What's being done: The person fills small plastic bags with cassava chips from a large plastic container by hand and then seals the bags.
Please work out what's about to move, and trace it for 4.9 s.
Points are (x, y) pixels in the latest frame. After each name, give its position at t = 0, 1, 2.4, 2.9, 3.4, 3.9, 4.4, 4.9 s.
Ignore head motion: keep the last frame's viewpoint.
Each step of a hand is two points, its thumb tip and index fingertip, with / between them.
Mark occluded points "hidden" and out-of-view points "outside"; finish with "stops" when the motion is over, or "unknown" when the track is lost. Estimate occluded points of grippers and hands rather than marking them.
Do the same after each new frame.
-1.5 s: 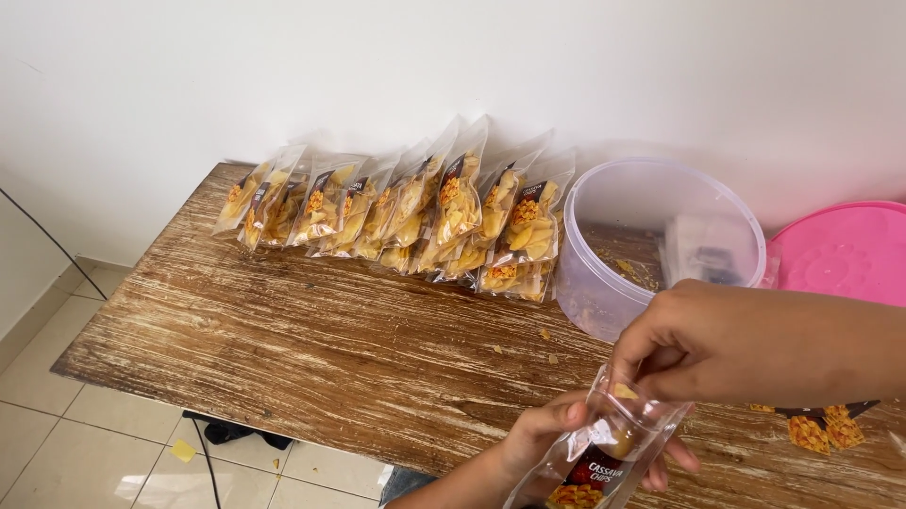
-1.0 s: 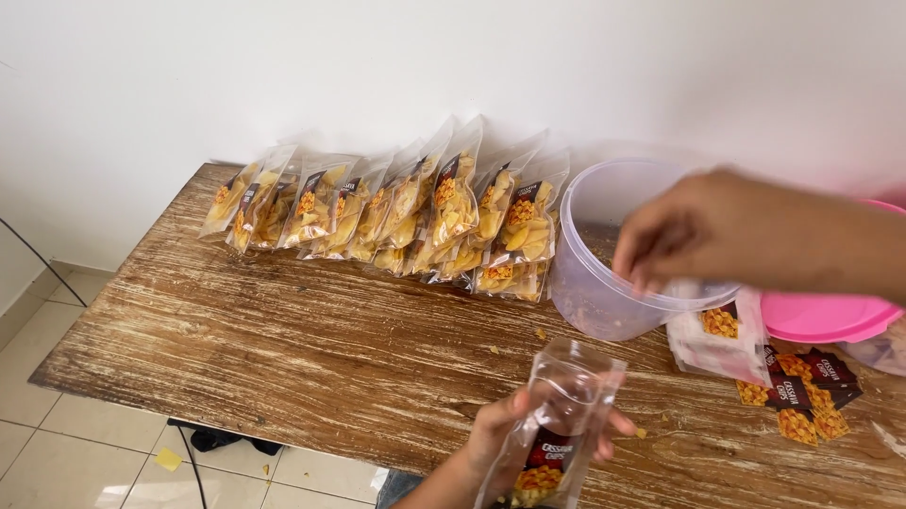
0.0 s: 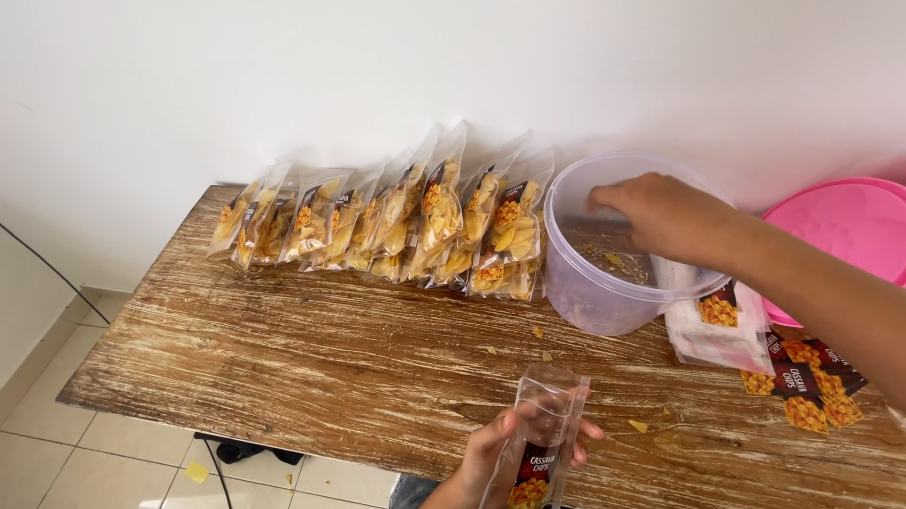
clear cassava chips bag with chips inside: (538, 452) (569, 432) (572, 407) stops
round pink lid: (838, 243) (838, 243) (746, 224) (704, 229) (667, 234) (641, 224) (649, 216) (651, 216)
left hand: (514, 407)/(587, 393) (547, 381)/(601, 362) unknown
right hand: (639, 237)/(596, 220) outside (774, 281)/(757, 293) unknown

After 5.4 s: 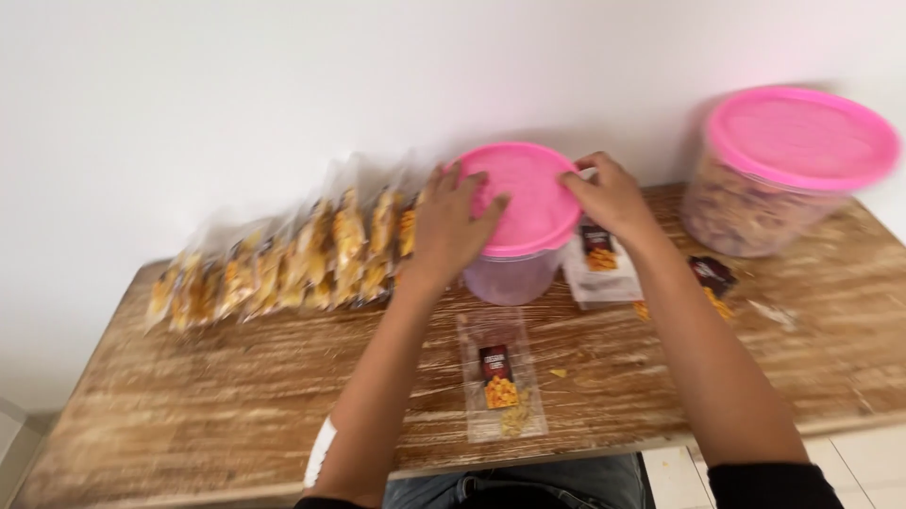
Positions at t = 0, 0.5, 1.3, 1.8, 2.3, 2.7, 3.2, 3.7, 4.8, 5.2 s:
nearly empty translucent plastic tub: (512, 240) (659, 243) (894, 322) (863, 312) stops
round pink lid: (515, 198) (723, 196) outside outside stops
plastic tub full of chips: (764, 191) (764, 191) (764, 191) (783, 185) (759, 192) (718, 140) (483, 232) (492, 243) (492, 236) (472, 239)
round pink lid: (801, 137) (801, 137) (801, 137) (797, 140) (783, 147) (761, 65) (510, 176) (512, 201) (498, 199) (474, 194)
left hand: (510, 201)/(486, 179) (635, 159)/(646, 129) outside (745, 133)/(699, 110) (727, 152)/(694, 152) (682, 72)/(654, 103) (454, 171)/(430, 186) (452, 202)/(448, 219) (436, 184)/(429, 172) (501, 297)/(504, 287)
right hand: (560, 180)/(573, 171) (792, 200)/(800, 182) outside (885, 144)/outside (843, 142)/(857, 137) (848, 42)/(844, 53) (584, 159)/(586, 169) (574, 181)/(579, 177) (602, 222)/(594, 209) (463, 227)/(461, 192)

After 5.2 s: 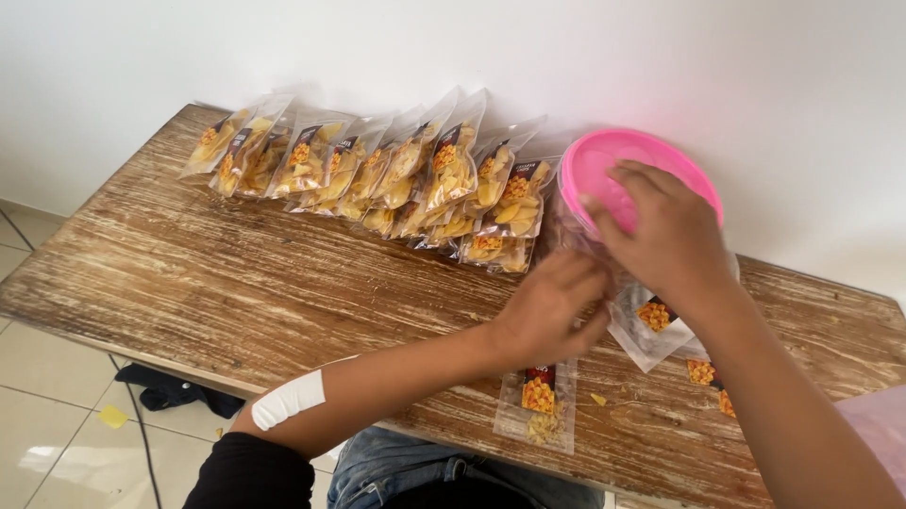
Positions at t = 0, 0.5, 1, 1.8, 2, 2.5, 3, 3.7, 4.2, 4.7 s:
plastic tub full of chips: (612, 233) (618, 236) (621, 232) (631, 225) stops
round pink lid: (640, 187) (642, 195) (654, 194) outside outside outside outside hidden hidden hidden
empty clear cassava chips bag: (654, 314) (654, 314) (654, 314) (654, 314) (654, 314) (654, 314) (654, 314) (645, 339) (695, 288) (703, 286)
left hand: (604, 304)/(613, 295) (595, 308)/(632, 277) (587, 305)/(632, 270) (780, 412)/(844, 343) (873, 457)/outside outside outside (554, 376)/(565, 343) (528, 373)/(528, 313) (530, 395)/(534, 340)
right hand: (597, 215)/(611, 177) (564, 211)/(589, 209) (591, 187)/(612, 191) outside outside outside outside (710, 325)/(709, 304) (728, 250)/(713, 241) (607, 316)/(591, 307)

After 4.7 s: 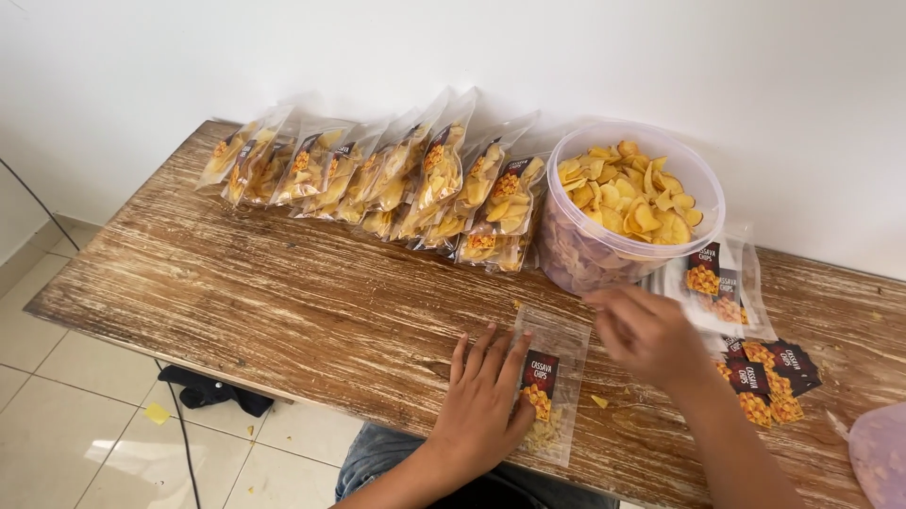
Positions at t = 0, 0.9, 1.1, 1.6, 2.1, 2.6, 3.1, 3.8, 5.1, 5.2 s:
clear cassava chips bag with chips inside: (542, 386) (510, 417) (510, 425) (498, 425) (514, 452) (516, 440) (526, 430) (525, 434) (559, 434) (556, 434)
curled yellow cassava chip: hidden hidden hidden hidden hidden hidden (655, 232) (559, 344) hidden hidden
left hand: (525, 392)/(529, 336) (500, 347)/(563, 364) (496, 350)/(579, 385) (486, 359)/(557, 365) (526, 380)/(572, 401) (506, 378)/(576, 392) (505, 366)/(583, 381) (497, 366)/(583, 385) (526, 356)/(618, 382) (523, 356)/(616, 381)
right hand: (606, 311)/(589, 301) (562, 356)/(544, 334) (556, 360)/(539, 343) (540, 380)/(534, 354) (556, 421)/(527, 371) (691, 223)/(674, 200) (672, 233)/(661, 224) (564, 336)/(528, 331) (634, 207)/(623, 180) (653, 198)/(639, 172)

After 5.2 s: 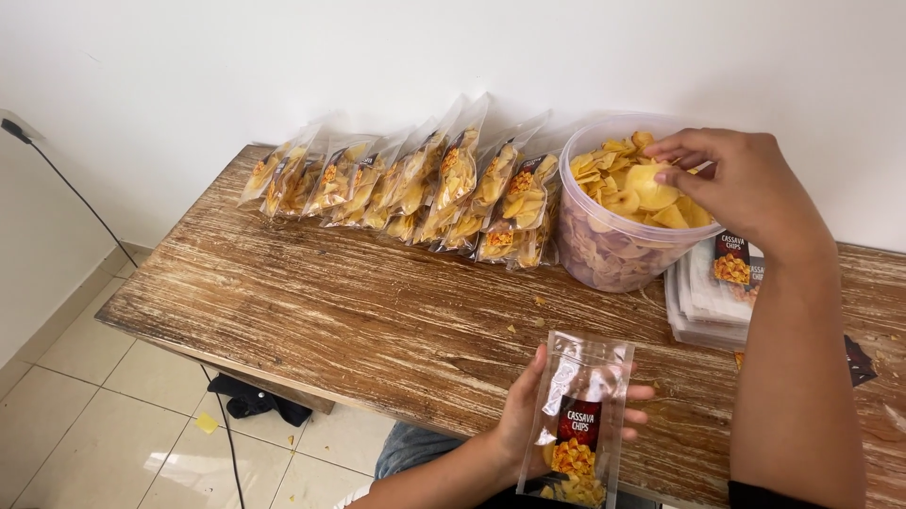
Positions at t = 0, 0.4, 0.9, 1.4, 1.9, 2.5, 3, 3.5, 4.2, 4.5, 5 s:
clear cassava chips bag with chips inside: (578, 423) (571, 420) (568, 417) (566, 416) (566, 422) (568, 423) (567, 422) (525, 398) (514, 392) (518, 393) (552, 410)
large round cassava chip: (650, 185) (660, 177) (666, 169) (641, 201) (585, 333) (573, 394) (572, 392) (525, 368) (514, 361) (516, 363) (557, 380)
left hand: (542, 346)/(638, 369) (531, 343)/(627, 363) (527, 343)/(623, 361) (527, 344)/(622, 361) (533, 349)/(621, 369) (530, 351)/(623, 372) (530, 350)/(626, 373) (480, 332)/(576, 339) (470, 329)/(563, 331) (473, 329)/(565, 333) (511, 340)/(609, 358)
right hand: (663, 182)/(648, 158) (679, 171)/(672, 156) (690, 153)/(679, 145) (667, 194)/(653, 167) (584, 312)/(572, 322) (605, 244)/(589, 245) (652, 187)/(653, 176) (659, 196)/(645, 185) (660, 193)/(656, 183) (643, 217)/(636, 190) (660, 179)/(651, 151)

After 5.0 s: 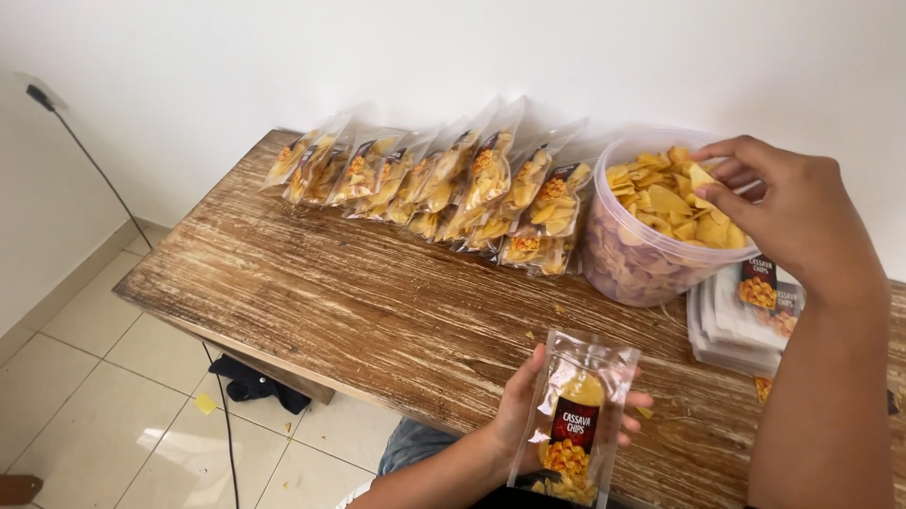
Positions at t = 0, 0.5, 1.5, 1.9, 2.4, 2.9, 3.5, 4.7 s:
clear cassava chips bag with chips inside: (575, 420) (570, 429) (543, 393) (544, 394) (544, 402) stops
pointed yellow cassava chip: (702, 180) (591, 339) (555, 348) (555, 350) (557, 359) hidden hidden hidden
pointed yellow cassava chip: hidden hidden hidden (622, 253) (571, 287) (554, 371) hidden hidden
left hand: (537, 346)/(637, 373) (533, 352)/(625, 377) (502, 322)/(598, 340) (504, 327)/(601, 344) (503, 332)/(604, 350) (509, 337)/(608, 362) (513, 334)/(597, 360) (510, 330)/(605, 358)
right hand: (706, 195)/(698, 166) (591, 329)/(583, 326) (676, 204)/(651, 186) (649, 255)/(638, 238) (586, 281)/(569, 263) (583, 338)/(557, 345) (571, 357)/(570, 378) (662, 182)/(676, 182)

